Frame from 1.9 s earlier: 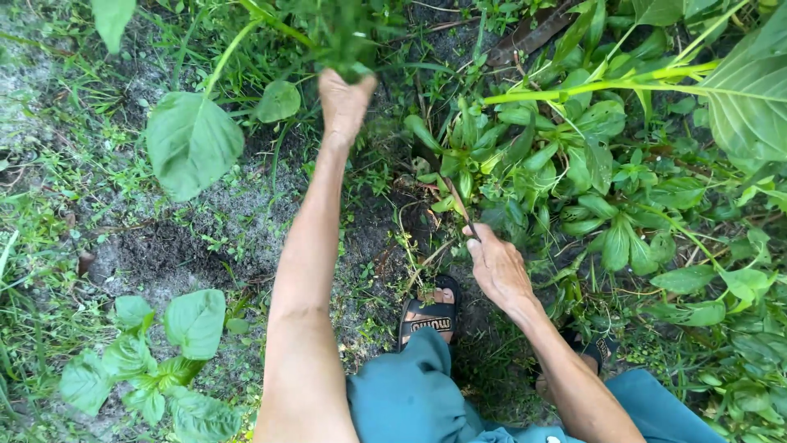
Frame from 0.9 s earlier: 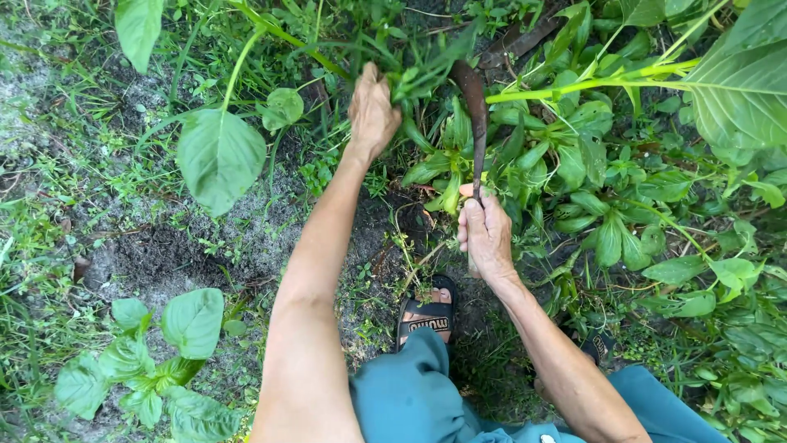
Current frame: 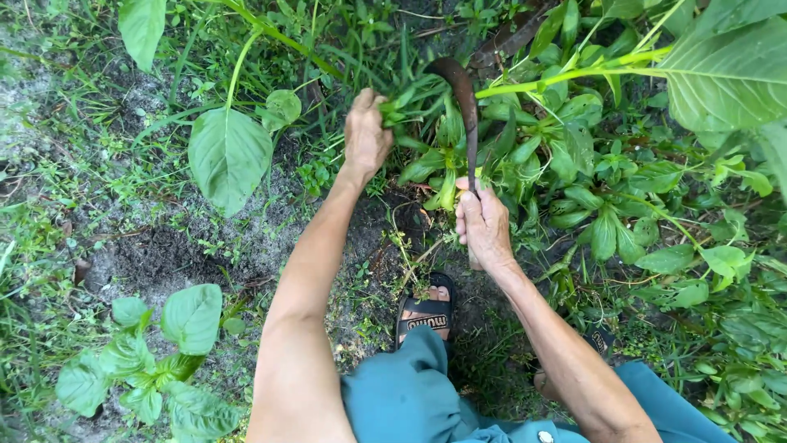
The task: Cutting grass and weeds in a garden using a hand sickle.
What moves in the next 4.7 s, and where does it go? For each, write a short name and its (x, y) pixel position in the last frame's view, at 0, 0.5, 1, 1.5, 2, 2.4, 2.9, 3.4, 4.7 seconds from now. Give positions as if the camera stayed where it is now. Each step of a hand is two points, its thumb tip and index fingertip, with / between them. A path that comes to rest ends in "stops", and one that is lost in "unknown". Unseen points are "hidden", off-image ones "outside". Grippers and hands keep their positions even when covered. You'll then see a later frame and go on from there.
hand sickle with dark curved blade: (471, 138) (444, 201) (410, 114) (390, 120) (394, 122) (459, 150) (403, 189) (385, 289) (687, 442)
bunch of cut grass and weeds: (403, 108) (341, 82) (315, 63) (337, 43) (326, 42) (341, 33) (337, 176) (304, 168) (666, 308)
left hand: (390, 120)/(392, 112) (346, 121)/(338, 120) (335, 72)/(327, 76) (346, 60)/(335, 64) (338, 38)/(331, 66) (367, 27)/(346, 7) (334, 209)/(323, 189) (289, 183)/(296, 164) (670, 335)/(684, 304)
right hand: (465, 194)/(455, 183) (462, 241)/(456, 244) (398, 164)/(402, 138) (391, 160)/(388, 137) (414, 155)/(411, 157) (467, 217)/(466, 214) (412, 248)/(409, 224) (428, 322)/(419, 313) outside

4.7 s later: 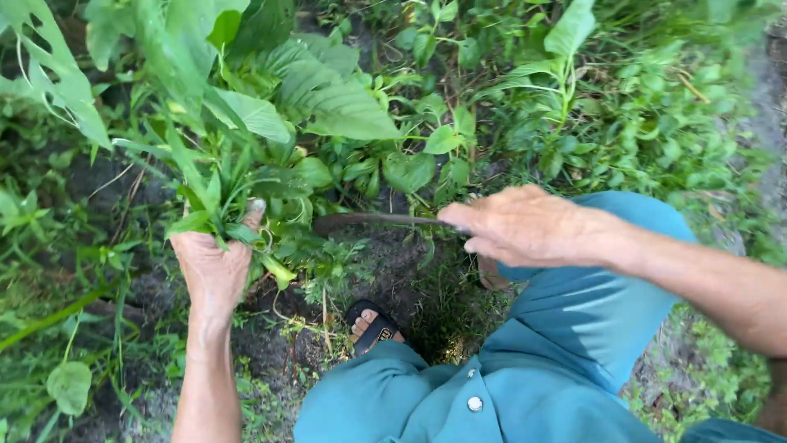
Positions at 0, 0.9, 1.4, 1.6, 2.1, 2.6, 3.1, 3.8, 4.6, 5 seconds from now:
hand sickle with dark curved blade: (400, 219) (528, 105) (607, 41) (624, 22) outside outside outside outside outside outside
bunch of cut grass and weeds: (221, 207) (336, 105) (484, 24) outside outside outside outside outside (373, 99) (400, 58)
left hand: (262, 205)/(242, 184) (354, 137)/(342, 151) (486, 43)/(488, 47) outside outside outside outside outside (343, 107)/(344, 114) (377, 79)/(380, 46)
right hand: (478, 236)/(460, 227) (576, 126)/(577, 107) (644, 100)/(637, 102) (645, 87)/(636, 84) (674, 36)/(672, 24) (597, 16)/outside outside (659, 32)/(662, 14) (569, 44)/(569, 22) (547, 58)/(547, 31)

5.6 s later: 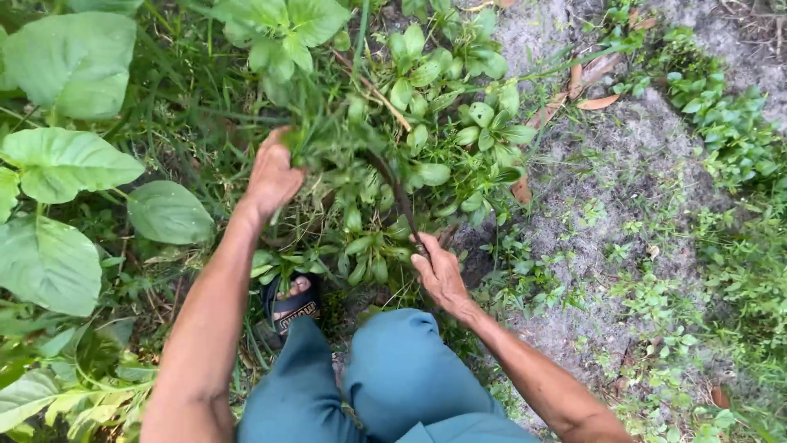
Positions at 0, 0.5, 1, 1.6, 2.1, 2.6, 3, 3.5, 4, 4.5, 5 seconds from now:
hand sickle with dark curved blade: (403, 203) (467, 194) (384, 197) (393, 225) (309, 151) (301, 170) (327, 190) (321, 195) (366, 202) (395, 182) (344, 209)
bunch of cut grass and weeds: (317, 135) (359, 224) (351, 224) (341, 160) (299, 173) (296, 171) (291, 170) (300, 181) (304, 171) (210, 174) (293, 232)
left hand: (304, 169)/(302, 139) (352, 252)/(362, 237) (350, 254)/(359, 241) (313, 160)/(322, 146) (279, 166)/(267, 153) (277, 175)/(273, 159) (280, 168)/(283, 166) (286, 176)/(292, 174) (281, 159)/(290, 157) (205, 157)/(194, 154) (254, 232)/(261, 219)
right hand: (415, 254)/(411, 234) (446, 269)/(444, 249) (396, 253)/(389, 240) (408, 277)/(399, 261) (338, 199)/(329, 151) (323, 202)/(316, 171) (360, 244)/(354, 207) (350, 238)/(339, 200) (396, 271)/(388, 227) (412, 262)/(410, 212) (362, 259)/(360, 218)

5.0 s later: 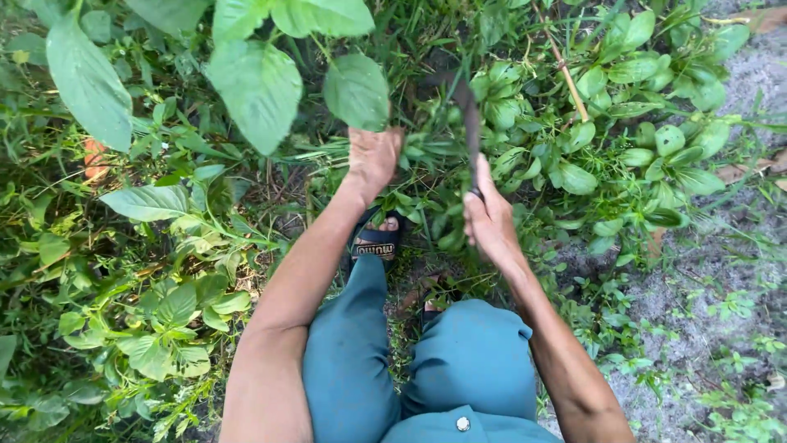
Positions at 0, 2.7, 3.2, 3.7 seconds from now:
hand sickle with dark curved blade: (472, 138) (607, 64) (603, 87) (473, 96)
bunch of cut grass and weeds: (400, 148) (420, 111) (423, 71) (409, 124)
left hand: (366, 133)/(376, 124) (382, 54)/(412, 54) (405, 72)/(403, 40) (390, 121)/(397, 101)
right hand: (468, 192)/(482, 153) (571, 139)/(606, 91) (572, 156)/(602, 120) (469, 153)/(480, 112)

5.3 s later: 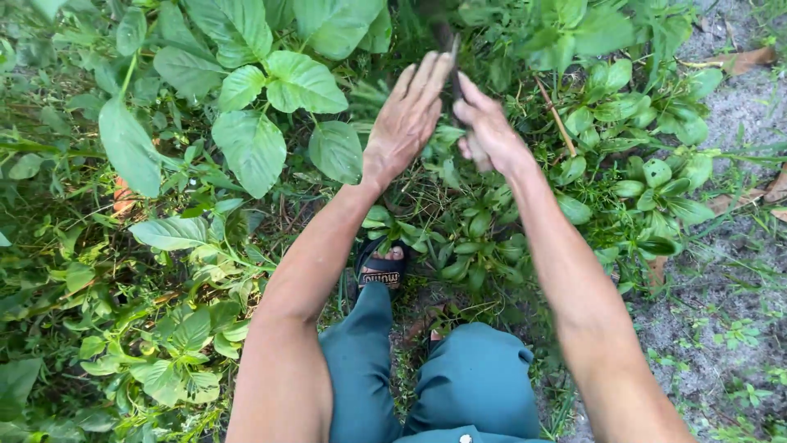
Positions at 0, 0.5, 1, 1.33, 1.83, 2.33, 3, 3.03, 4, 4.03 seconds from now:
hand sickle with dark curved blade: (453, 62) (466, 155) (531, 211) (436, 189) (483, 209) (315, 251) (357, 244) (355, 246) (362, 203) (345, 222)
bunch of cut grass and weeds: (424, 133) (427, 140) (466, 149) (452, 117) (275, 183) (80, 311) (369, 328) (359, 321) (59, 342) (34, 368)
left hand: (429, 100)/(441, 75) (408, 127)/(406, 139) (450, 140)/(449, 141) (454, 111)/(435, 116) (243, 173)/(241, 170) (54, 351)/(46, 344) (362, 325)/(387, 307) (355, 326)/(369, 314) (74, 340)/(77, 335) (47, 354)/(52, 349)
right hand: (462, 103)/(459, 73) (480, 188)/(478, 154) (529, 269)/(535, 227) (463, 234)/(453, 193) (519, 280)/(504, 243) (387, 298)/(360, 273) (418, 279)/(402, 262) (418, 282)/(402, 264) (442, 229)/(422, 219) (423, 242)/(399, 232)

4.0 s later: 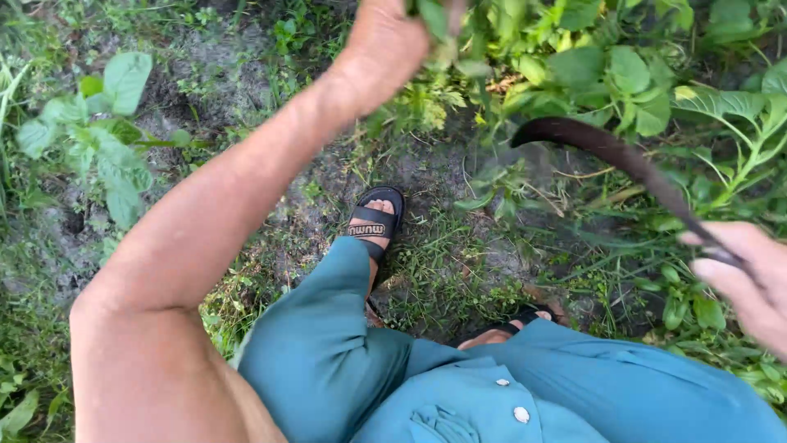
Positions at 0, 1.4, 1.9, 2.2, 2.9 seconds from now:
hand sickle with dark curved blade: (646, 175) (269, 315) (350, 128) (383, 50) outside
bunch of cut grass and weeds: (433, 18) (302, 134) (387, 130) (392, 113) (355, 57)
left hand: (449, 18)/(460, 19) (313, 146)/(315, 144) (385, 138)/(386, 120) (384, 110)/(386, 103) (341, 56)/(330, 31)
right hand: (698, 263)/(684, 233) (386, 293)/(351, 264) (421, 149)/(403, 121) (419, 75)/(417, 67) (455, 51)/(448, 34)

